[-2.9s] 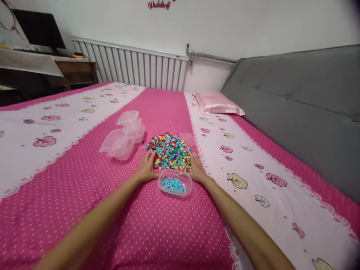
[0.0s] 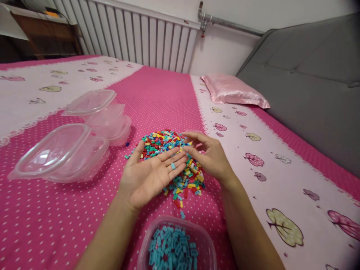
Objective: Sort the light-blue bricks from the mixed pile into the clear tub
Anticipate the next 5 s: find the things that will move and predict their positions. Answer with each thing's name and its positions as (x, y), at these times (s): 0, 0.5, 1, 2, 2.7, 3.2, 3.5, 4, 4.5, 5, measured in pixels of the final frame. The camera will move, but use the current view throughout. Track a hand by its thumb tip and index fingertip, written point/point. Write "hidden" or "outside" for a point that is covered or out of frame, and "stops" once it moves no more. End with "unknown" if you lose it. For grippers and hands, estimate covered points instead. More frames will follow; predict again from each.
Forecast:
handful of light-blue bricks: (173, 166) (154, 157) (154, 157) (155, 158) (154, 158) (155, 158) (163, 162) (149, 157) (147, 157) (150, 158)
left hand: (151, 141)/(177, 147) (132, 138)/(159, 138) (131, 138)/(159, 138) (132, 138)/(160, 138) (132, 138)/(160, 138) (133, 139)/(160, 139) (143, 141)/(171, 143) (128, 140)/(153, 138) (125, 140)/(150, 137) (130, 141)/(155, 139)
right hand: (185, 147)/(181, 135) (193, 155)/(186, 148) (191, 149)/(183, 142) (196, 154)/(186, 144) (193, 151)/(187, 147) (190, 151)/(187, 148) (187, 146)/(185, 143) (179, 157)/(176, 152) (180, 162)/(174, 157) (184, 157)/(178, 154)

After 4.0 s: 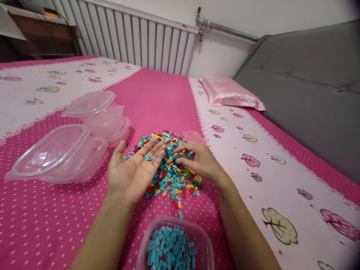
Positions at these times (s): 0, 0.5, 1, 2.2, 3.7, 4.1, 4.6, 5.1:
handful of light-blue bricks: (148, 158) (146, 158) (149, 159) (150, 159) (148, 161) (150, 161) (162, 166) (156, 161)
left hand: (128, 141)/(153, 139) (125, 141)/(149, 138) (130, 142)/(154, 140) (132, 143)/(155, 141) (131, 146)/(149, 144) (133, 146)/(152, 143) (147, 146)/(170, 146) (139, 145)/(161, 145)
right hand: (178, 158)/(174, 153) (179, 163)/(173, 158) (182, 158)/(177, 155) (183, 147)/(178, 142) (175, 161)/(171, 155) (179, 159)/(175, 155) (175, 155)/(169, 146) (184, 148)/(178, 142)

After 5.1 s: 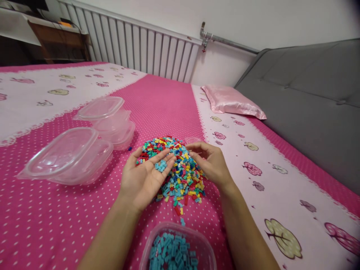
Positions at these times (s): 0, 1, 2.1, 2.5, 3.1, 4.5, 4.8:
handful of light-blue bricks: (161, 166) (150, 164) (151, 165) (151, 165) (160, 168) hidden hidden
left hand: (145, 149)/(166, 150) (136, 151)/(150, 150) (137, 151)/(150, 150) (137, 151)/(151, 149) (147, 152)/(163, 151) unknown
right hand: (189, 154)/(183, 148) (193, 159)/(187, 154) (192, 155)/(182, 147) (190, 155)/(183, 153) (188, 151)/(185, 149) (189, 151)/(186, 147) (187, 169)/(184, 167)

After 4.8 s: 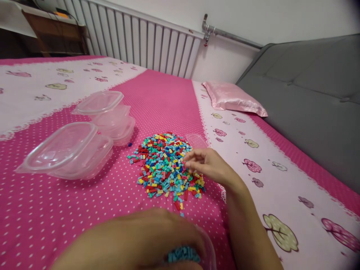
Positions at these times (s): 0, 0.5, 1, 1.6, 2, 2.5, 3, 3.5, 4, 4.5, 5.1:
handful of light-blue bricks: hidden hidden hidden hidden hidden hidden (183, 153) (165, 169) (153, 159) stops
left hand: (206, 265)/(212, 258) (151, 207)/(148, 178) unknown
right hand: (187, 165)/(184, 163) (187, 213)/(182, 183) (171, 191)/(169, 170) (183, 157)/(182, 143) (195, 153)/(188, 145) (182, 160)/(178, 156) (182, 155)/(181, 151) (182, 153)/(178, 147) (186, 155)/(181, 150) (176, 164)/(172, 156) (182, 156)/(178, 152)

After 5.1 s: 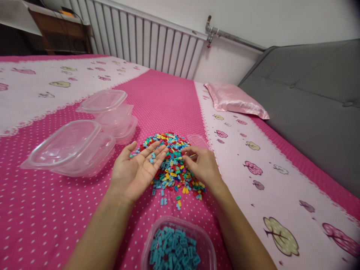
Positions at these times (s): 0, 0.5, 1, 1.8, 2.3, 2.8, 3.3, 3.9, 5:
handful of light-blue bricks: (152, 158) (167, 166) (160, 163) (159, 163) (161, 165) (150, 161) (149, 162) (151, 163) (166, 166)
left hand: (140, 144)/(156, 142) (157, 147)/(176, 149) (148, 146)/(165, 147) (148, 146)/(165, 147) (151, 147)/(167, 147) (140, 148)/(151, 146) (140, 149)/(151, 147) (142, 149)/(152, 147) (157, 149)/(174, 152)
right hand: (183, 157)/(180, 152) (181, 155)/(177, 145) (189, 159)/(184, 155) (183, 154)/(183, 149) (187, 149)/(184, 143) (177, 167)/(172, 160) (177, 165)/(173, 161) (189, 145)/(191, 144) (198, 143)/(198, 141)

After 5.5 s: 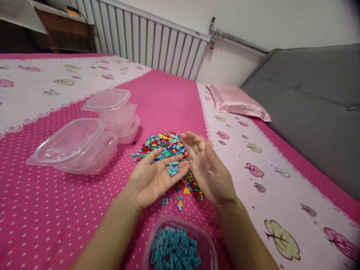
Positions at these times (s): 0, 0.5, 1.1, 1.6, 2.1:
pile of mixed-colour bricks: (169, 148) (169, 148) (169, 148) (175, 165) (178, 164)
left hand: (165, 151)/(180, 152) (174, 155)/(193, 156) (181, 220)/(191, 205) (157, 209)/(155, 191) (184, 198)/(179, 175)
right hand: (207, 137)/(186, 135) (217, 134)/(200, 136) (200, 156)/(200, 151) (198, 206)/(201, 176) (181, 196)/(194, 169)

